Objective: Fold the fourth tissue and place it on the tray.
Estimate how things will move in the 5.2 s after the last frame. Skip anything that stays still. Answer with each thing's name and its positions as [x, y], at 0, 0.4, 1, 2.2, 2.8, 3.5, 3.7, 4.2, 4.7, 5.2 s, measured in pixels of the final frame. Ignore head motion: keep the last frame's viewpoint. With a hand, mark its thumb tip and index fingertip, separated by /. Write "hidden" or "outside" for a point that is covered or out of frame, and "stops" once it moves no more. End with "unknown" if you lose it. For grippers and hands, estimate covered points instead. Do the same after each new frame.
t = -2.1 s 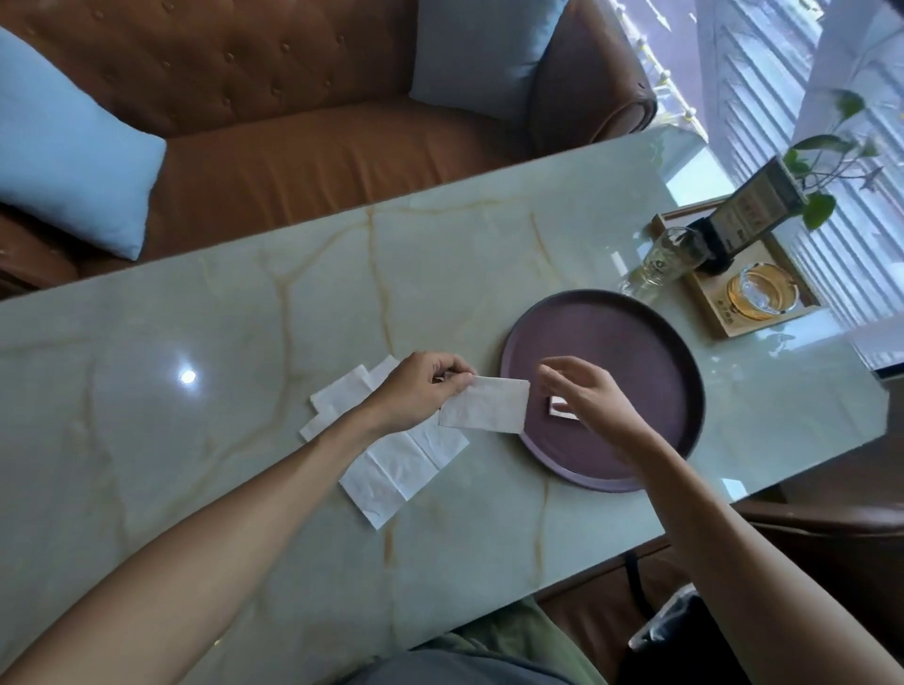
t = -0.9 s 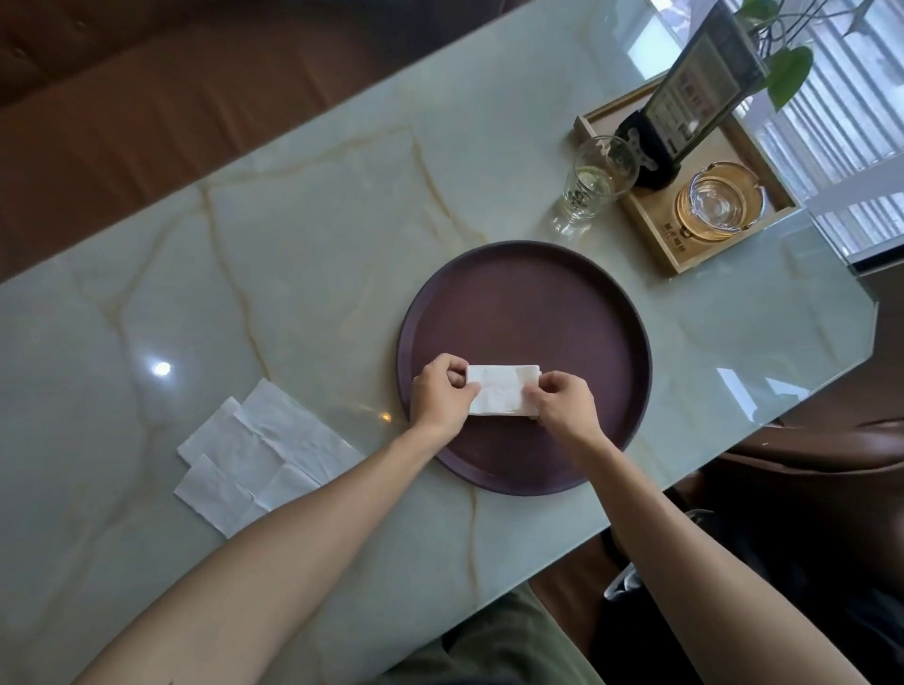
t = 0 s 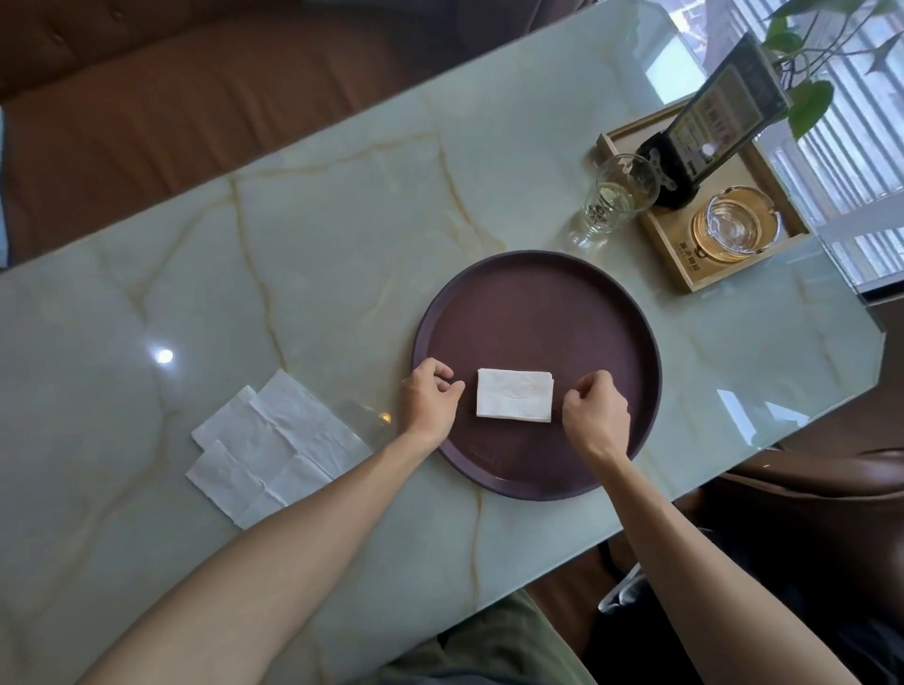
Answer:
white paper tissue: [278, 443] [278, 443] [278, 443] [239, 472] [149, 498] [139, 494] [140, 493] [26, 627] [24, 622] [69, 541]
left hand: [460, 382]/[451, 379] [338, 401]/[321, 399] [235, 500]/[206, 506] [154, 528]/[149, 537] [44, 546]/[27, 588] outside/[24, 545] outside/[19, 567] outside outside outside
right hand: [582, 394]/[580, 392] [425, 374]/[434, 370] [300, 451]/[325, 416] [142, 481]/[172, 388] [83, 514]/[102, 501] [126, 471]/[158, 470] [124, 461]/[156, 461] [50, 547]/[21, 487] [61, 583]/[39, 560] outside/[23, 516]

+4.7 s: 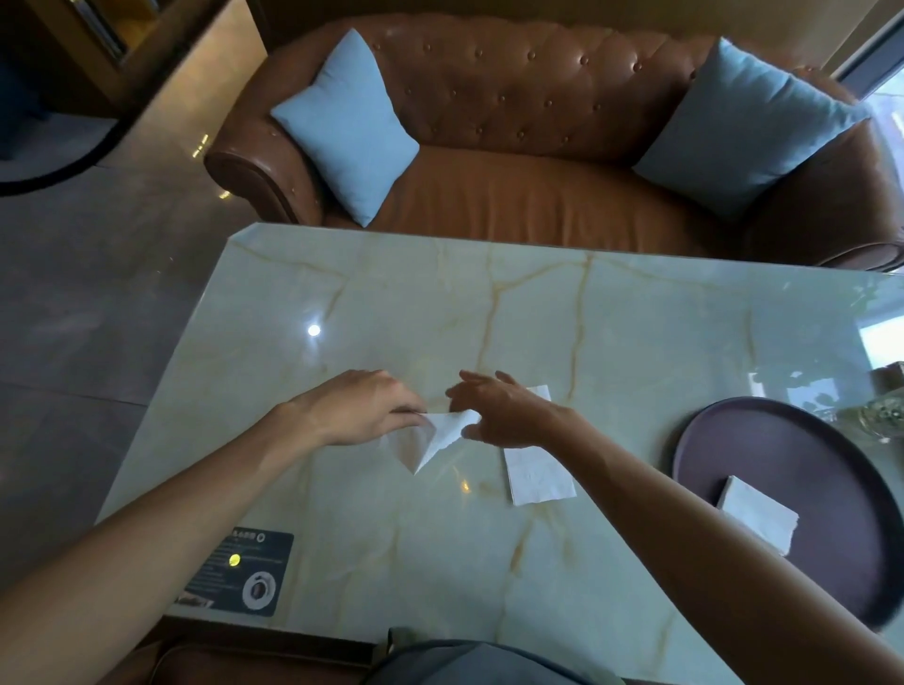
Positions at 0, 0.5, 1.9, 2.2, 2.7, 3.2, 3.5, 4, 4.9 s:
white paper tissue: [431, 435] [468, 405] [529, 381] [529, 372] [520, 371] [523, 379] [531, 393] [540, 402] [659, 454]
left hand: [423, 416]/[404, 422] [414, 424]/[407, 421] [516, 352]/[497, 377] [512, 362]/[522, 354] [510, 327]/[502, 351] [505, 348]/[506, 345] [514, 386]/[513, 354] [515, 394]/[521, 398] [645, 423]/[648, 431]
right hand: [466, 426]/[447, 405] [515, 370]/[509, 373] [548, 359]/[552, 364] [544, 346]/[544, 356] [548, 342]/[553, 362] [549, 370]/[543, 365] [560, 377]/[560, 355] [564, 410]/[560, 397] [722, 449]/[719, 471]

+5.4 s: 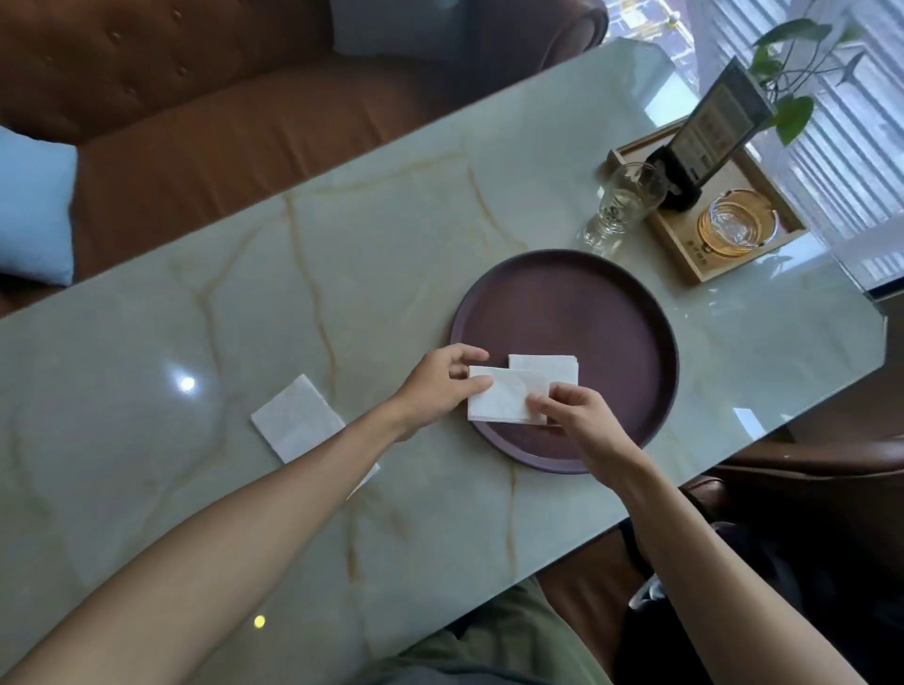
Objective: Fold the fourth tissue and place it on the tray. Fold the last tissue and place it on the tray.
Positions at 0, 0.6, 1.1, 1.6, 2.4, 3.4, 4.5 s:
white paper tissue: [507, 395] [544, 374] [546, 374] [532, 383] stops
white paper tissue: [307, 428] [307, 428] [307, 428] [307, 428] [307, 428] [288, 469] [232, 470]
left hand: [486, 381]/[488, 364] [516, 369]/[517, 369] [522, 370]/[513, 366] [497, 373]/[490, 372] [281, 438]/[260, 442] [239, 457]/[244, 440] [159, 469]/[159, 482]
right hand: [529, 399]/[531, 411] [568, 377]/[568, 391] [573, 376]/[579, 384] [601, 384]/[603, 384] [338, 417]/[359, 392] [270, 445]/[281, 446] [205, 441]/[236, 439]

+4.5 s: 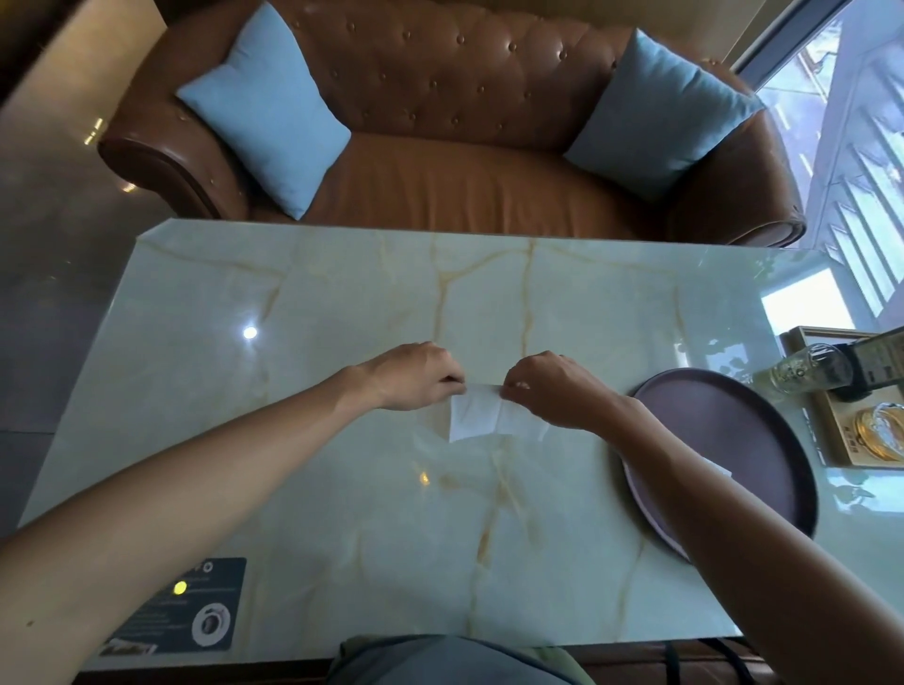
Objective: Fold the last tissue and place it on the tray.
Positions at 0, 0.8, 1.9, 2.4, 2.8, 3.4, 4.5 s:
white paper tissue: [494, 414] [479, 394] [516, 392] [524, 389] [524, 384] [508, 374] [507, 387]
left hand: [460, 384]/[445, 394] [390, 386]/[381, 389] [500, 369]/[521, 371] [496, 347]/[518, 367] [511, 349]/[502, 369] [498, 331]/[483, 361] [488, 384]/[492, 384]
right hand: [502, 382]/[510, 393] [542, 371]/[547, 379] [544, 343]/[550, 353] [539, 371]/[547, 385] [536, 367]/[544, 382] [568, 353]/[556, 371] [534, 388]/[530, 386]

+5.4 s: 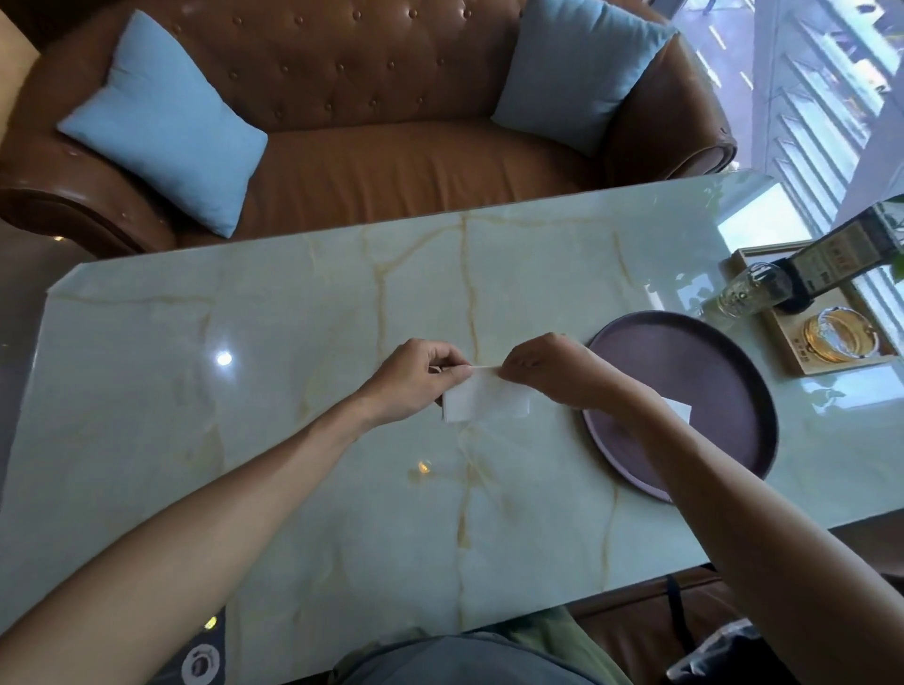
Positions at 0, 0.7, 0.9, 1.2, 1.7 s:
white paper tissue: [486, 394] [631, 406] [654, 414] [665, 412] [663, 415]
left hand: [467, 369]/[467, 378] [615, 386]/[615, 383] [628, 405]/[627, 395] [639, 402]/[636, 390] [638, 405]/[637, 391]
right hand: [501, 368]/[508, 381] [650, 404]/[635, 402] [674, 409]/[663, 413] [685, 412]/[684, 423] [686, 416]/[685, 429]

